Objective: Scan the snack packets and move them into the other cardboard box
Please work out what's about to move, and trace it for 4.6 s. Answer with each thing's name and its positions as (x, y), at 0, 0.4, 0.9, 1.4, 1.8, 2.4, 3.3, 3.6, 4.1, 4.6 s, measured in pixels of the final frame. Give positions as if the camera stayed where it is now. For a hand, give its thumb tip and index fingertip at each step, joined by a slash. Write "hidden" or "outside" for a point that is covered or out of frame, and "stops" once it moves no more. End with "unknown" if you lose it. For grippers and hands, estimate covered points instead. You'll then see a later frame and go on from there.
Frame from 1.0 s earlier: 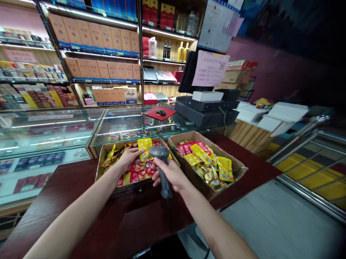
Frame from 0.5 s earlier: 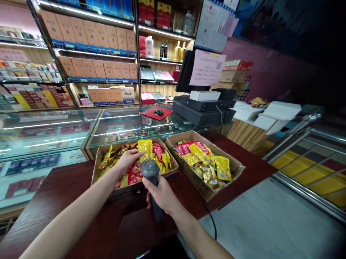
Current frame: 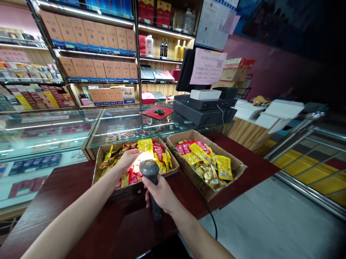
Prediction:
gray barcode scanner: (152, 184) (162, 160) (170, 151) (188, 145) (200, 141) (152, 158) (156, 154) (156, 157) (156, 153) (145, 183)
yellow snack packet: (145, 149) (145, 150) (153, 148) (195, 151) stops
red snack packet: hidden hidden hidden hidden hidden hidden (143, 152) (144, 152) (139, 152) (133, 147)
left hand: (146, 152)/(147, 151) (145, 152)/(145, 151) (153, 150)/(152, 149) (192, 135)/(190, 135) (174, 136)/(172, 136) (138, 165)/(141, 162) (137, 155)/(139, 157) (137, 152)/(136, 140) (138, 155)/(138, 156) (134, 149)/(133, 149)
right hand: (143, 177)/(145, 181) (158, 151)/(155, 151) (166, 139)/(165, 144) unknown

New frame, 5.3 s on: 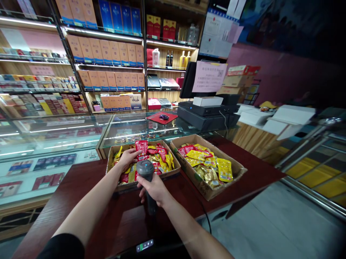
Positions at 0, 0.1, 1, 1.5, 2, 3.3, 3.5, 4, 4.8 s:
gray barcode scanner: (148, 182) (148, 182) (159, 156) (158, 155) (197, 145) (160, 155) (160, 155) (160, 156) (160, 153)
red snack packet: (142, 150) (142, 150) (142, 149) (142, 152) (181, 140) hidden hidden hidden hidden
left hand: (143, 151)/(142, 151) (142, 151)/(142, 151) (142, 151)/(142, 151) (143, 152)/(142, 152) (183, 140)/(178, 141) (149, 149)/(147, 154) (151, 149)/(149, 154) (153, 151)/(152, 155) (142, 151)/(141, 153)
right hand: (136, 176)/(139, 181) (136, 176)/(139, 180) (154, 152)/(152, 149) (154, 147)/(150, 147) (195, 139)/(190, 137) (158, 148)/(154, 145) (158, 148)/(154, 146) (159, 150)/(155, 147) (157, 147)/(152, 144)

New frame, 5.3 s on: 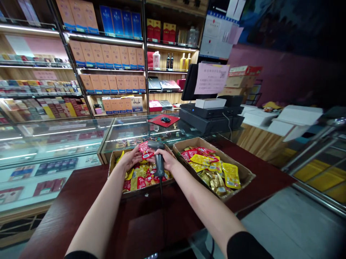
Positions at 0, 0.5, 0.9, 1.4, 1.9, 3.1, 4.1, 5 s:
gray barcode scanner: (159, 159) (155, 161) (153, 164) (150, 174) (150, 175) (168, 154) (210, 145) (161, 160)
red snack packet: (146, 150) (140, 145) (144, 144) (145, 144) (144, 143) (154, 153) hidden hidden
left hand: (140, 147)/(141, 149) (139, 146)/(138, 145) (143, 146)/(143, 145) (143, 144)/(143, 143) (142, 144)/(143, 142) (152, 151)/(151, 151) (178, 139)/(177, 140) (149, 150)/(150, 151)
right hand: (155, 155)/(151, 150) (147, 156)/(147, 156) (144, 157)/(145, 162) (141, 174)/(145, 178) (141, 175)/(145, 181) (163, 146)/(159, 147) (207, 139)/(202, 136) (157, 154)/(155, 153)

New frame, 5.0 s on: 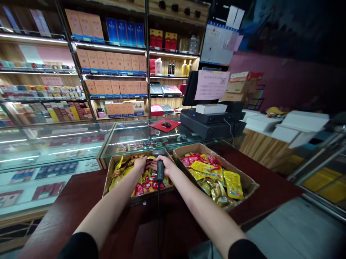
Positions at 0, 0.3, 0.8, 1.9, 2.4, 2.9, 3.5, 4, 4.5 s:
gray barcode scanner: (160, 166) (164, 168) (163, 169) (163, 171) (153, 185) (150, 178) stops
yellow snack packet: hidden (144, 159) (143, 162) (143, 161) (144, 159) (142, 148) (145, 151) stops
left hand: (148, 156)/(149, 157) (142, 156)/(140, 158) (143, 161)/(137, 155) (145, 163)/(144, 162) (145, 160)/(144, 160) (143, 147)/(143, 147) (146, 151)/(145, 150) stops
right hand: (156, 160)/(154, 158) (160, 161)/(157, 158) (158, 164)/(154, 161) (155, 166)/(155, 165) (143, 177)/(146, 179) (142, 174)/(145, 175) (141, 177)/(144, 177) stops

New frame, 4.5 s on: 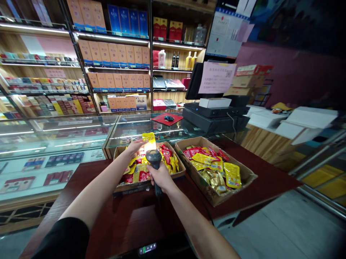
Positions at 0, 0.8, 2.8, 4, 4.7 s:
gray barcode scanner: (155, 168) (177, 152) (158, 160) (164, 156) (166, 160)
yellow snack packet: (149, 141) (162, 145) (206, 150) stops
left hand: (149, 141)/(149, 141) (160, 147)/(157, 144) (150, 178)/(147, 173) (149, 149)/(150, 154) (151, 152)/(149, 152)
right hand: (147, 164)/(150, 165) (171, 145)/(168, 145) (152, 154)/(151, 155) (159, 151)/(155, 148) (159, 153)/(157, 151)

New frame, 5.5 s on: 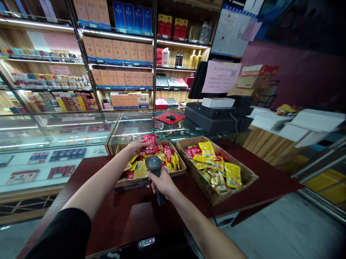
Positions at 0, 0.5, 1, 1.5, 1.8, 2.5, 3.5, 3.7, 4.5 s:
gray barcode scanner: (156, 176) (156, 175) (156, 175) (161, 152) (162, 150) (222, 150) (166, 157) (167, 157) (163, 153)
red snack packet: (150, 144) (150, 143) (149, 144) (146, 146) (147, 146) (198, 153) stops
left hand: (152, 144)/(150, 142) (151, 143)/(150, 143) (151, 143)/(150, 143) (147, 146)/(145, 145) (147, 145)/(145, 145) (198, 145)/(194, 144) (154, 160)/(155, 156) (156, 161)/(155, 159) (150, 157)/(147, 153)
right hand: (147, 172)/(151, 174) (146, 171)/(151, 174) (148, 170)/(151, 174) (156, 145)/(153, 144) (157, 143)/(154, 142) (219, 144)/(214, 142) (161, 152)/(159, 151) (163, 152)/(160, 151) (159, 146)/(156, 144)

